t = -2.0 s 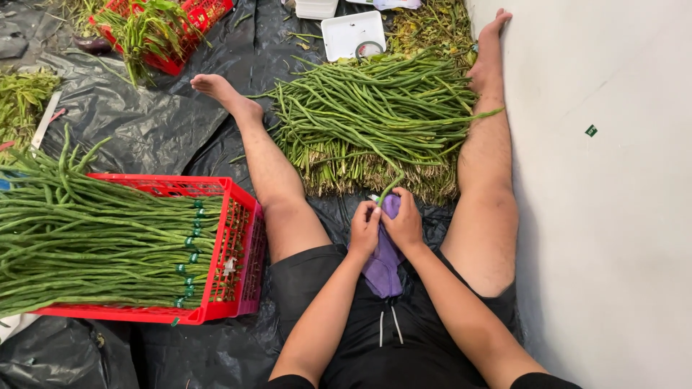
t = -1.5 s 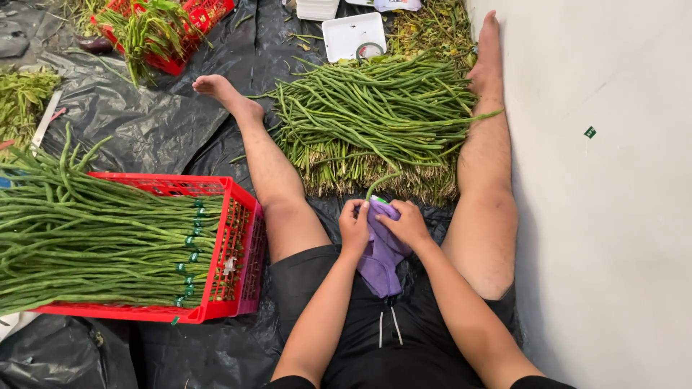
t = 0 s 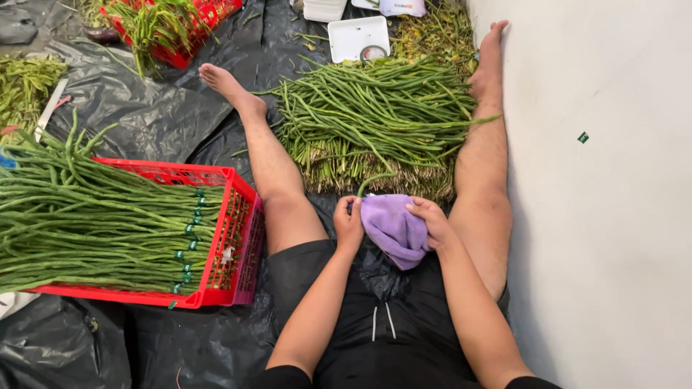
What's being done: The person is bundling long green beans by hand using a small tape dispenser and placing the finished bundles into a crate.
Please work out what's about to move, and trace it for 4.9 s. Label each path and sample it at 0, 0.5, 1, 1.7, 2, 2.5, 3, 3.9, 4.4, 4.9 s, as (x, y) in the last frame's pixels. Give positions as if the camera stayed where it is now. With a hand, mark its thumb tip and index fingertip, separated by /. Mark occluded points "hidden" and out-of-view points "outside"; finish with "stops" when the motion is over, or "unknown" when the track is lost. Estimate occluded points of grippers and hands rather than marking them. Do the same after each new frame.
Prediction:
purple cloth: (394, 228) (408, 213) (441, 188) (394, 192) (394, 206) stops
single long green bean: (389, 171) (390, 176) (389, 178) (385, 166) (394, 170) (399, 172) (405, 177) (414, 171) stops
left hand: (358, 199)/(360, 201) (359, 203)/(362, 205) (350, 210)/(353, 211) (360, 206)/(363, 204) (369, 207)/(369, 202) (374, 207)/(379, 204) (382, 216)/(385, 215) (378, 214)/(385, 219) (379, 214)/(385, 221) (384, 220)/(390, 224)
right hand: (409, 206)/(402, 200) (434, 192)/(432, 189) (455, 205)/(465, 194) (396, 212)/(395, 207) (375, 221)/(366, 221) (378, 214)/(384, 197) (391, 206)/(388, 203) (395, 203)/(390, 199) (390, 207)/(384, 204) (399, 203)/(392, 201)

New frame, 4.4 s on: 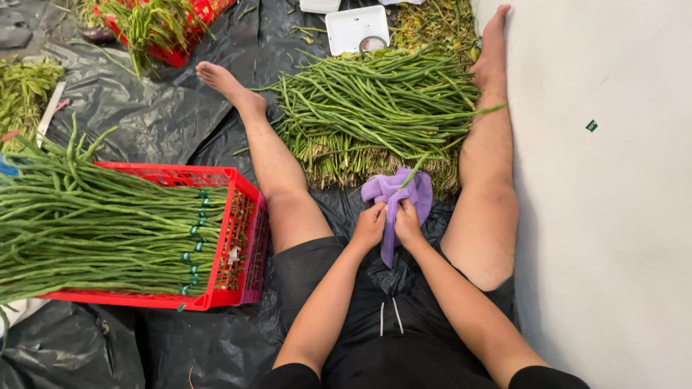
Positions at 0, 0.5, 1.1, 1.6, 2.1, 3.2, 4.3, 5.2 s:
left hand: (385, 208)/(391, 215) (390, 214)/(396, 218) (391, 214)/(394, 219) (395, 226)/(399, 228) (396, 232)/(397, 231) (395, 228)/(398, 229) stops
right hand: (395, 201)/(389, 198) (404, 196)/(397, 194) (400, 199)/(393, 198) (415, 197)/(408, 195) (410, 202)/(403, 199) (409, 205)/(404, 196) (409, 199)/(402, 195) (409, 199)/(402, 194)

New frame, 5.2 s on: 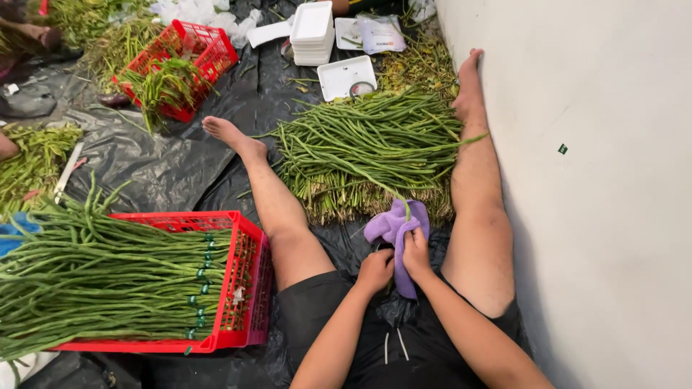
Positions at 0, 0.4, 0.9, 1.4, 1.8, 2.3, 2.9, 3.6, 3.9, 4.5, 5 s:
purple cloth: (398, 229) (397, 232) (393, 234) (394, 234) (391, 234) (394, 234) (396, 235) (395, 236) (395, 235) (401, 236) (411, 235)
single long green bean: (407, 207) (404, 210) (399, 209) (404, 210) (399, 210) (407, 211) (397, 220) (390, 227) (395, 225) (406, 220) (421, 214)
left hand: (393, 259)/(396, 258) (391, 256)/(392, 259) (389, 255)/(390, 256) (389, 255)/(391, 254) (389, 255)/(389, 255) (390, 254)/(390, 255) (385, 259)/(380, 261) (394, 266)/(394, 267) (392, 266)/(392, 268) (386, 261)/(387, 259) (389, 258)/(389, 257)
right hand: (406, 232)/(399, 228) (404, 234)/(397, 229) (399, 235)/(393, 228) (402, 233)/(397, 229) (398, 232)/(393, 230) (403, 233)/(399, 228) (404, 234)/(406, 221) (399, 237)/(400, 222) (403, 236)/(405, 221) (409, 232)/(416, 221) (422, 228)/(432, 215)

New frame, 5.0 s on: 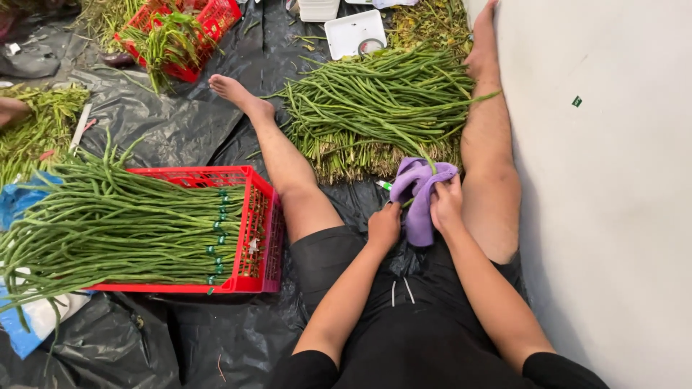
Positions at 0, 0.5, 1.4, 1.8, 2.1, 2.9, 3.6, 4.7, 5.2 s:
purple cloth: (421, 189) (436, 183) (412, 213) (409, 213) (409, 215) (419, 213) (410, 218) stops
single long green bean: (431, 169) (436, 185) (407, 224) (403, 227) (400, 230) (408, 225) (403, 230) (398, 229) (396, 234)
left hand: (399, 212)/(399, 211) (393, 198)/(397, 192) (382, 204)/(382, 197) (381, 211)/(383, 201) (394, 213)/(392, 207) (404, 221)/(402, 219) (398, 210)/(396, 219) (402, 222)/(402, 224) (400, 228)/(407, 224)
right hand: (432, 182)/(443, 168) (466, 170)/(482, 152) (431, 198)/(430, 187) (423, 199)/(423, 188) (421, 200)/(420, 188) (440, 194)/(448, 183) (409, 200)/(409, 192) (408, 195)/(407, 188) (414, 189)/(414, 179)

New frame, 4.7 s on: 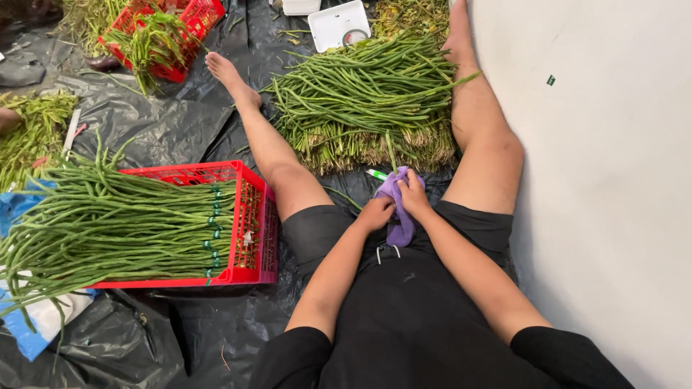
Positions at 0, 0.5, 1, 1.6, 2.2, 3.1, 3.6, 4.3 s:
single long green bean: (390, 214) (388, 220) (387, 218) (390, 214) (386, 200) (378, 206) (386, 197) (387, 198)
left hand: (394, 207)/(394, 209) (392, 214)/(399, 209) (390, 212)/(393, 204) (396, 202)/(396, 209) (390, 196)/(389, 194) (383, 186)/(391, 191) (388, 193)/(391, 185) (390, 195)/(392, 191)

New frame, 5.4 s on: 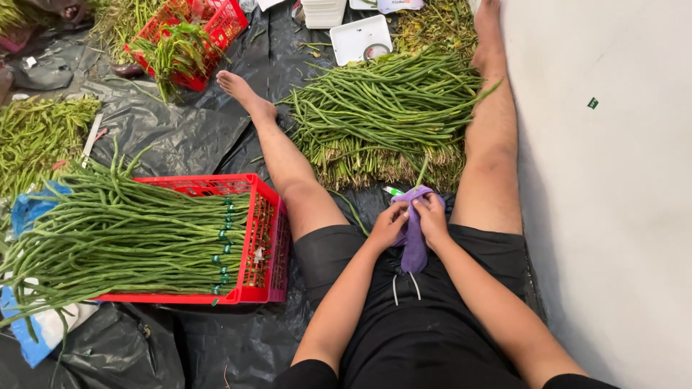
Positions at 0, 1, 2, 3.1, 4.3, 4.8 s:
purple cloth: (414, 228) (415, 217) (413, 220) (413, 224) (413, 220) (424, 217)
single long green bean: (403, 218) (413, 229) (412, 222) (409, 225) (407, 228) (409, 217)
left hand: (408, 215)/(413, 208) (416, 223)/(417, 223) (414, 224)/(411, 227) (409, 225)/(408, 227) (405, 228)/(406, 226) (400, 226)/(401, 219)
right hand: (415, 201)/(420, 191) (418, 204)/(416, 192) (413, 206)/(411, 191) (409, 208)/(407, 193) (421, 198)/(423, 189) (436, 196)/(450, 185)

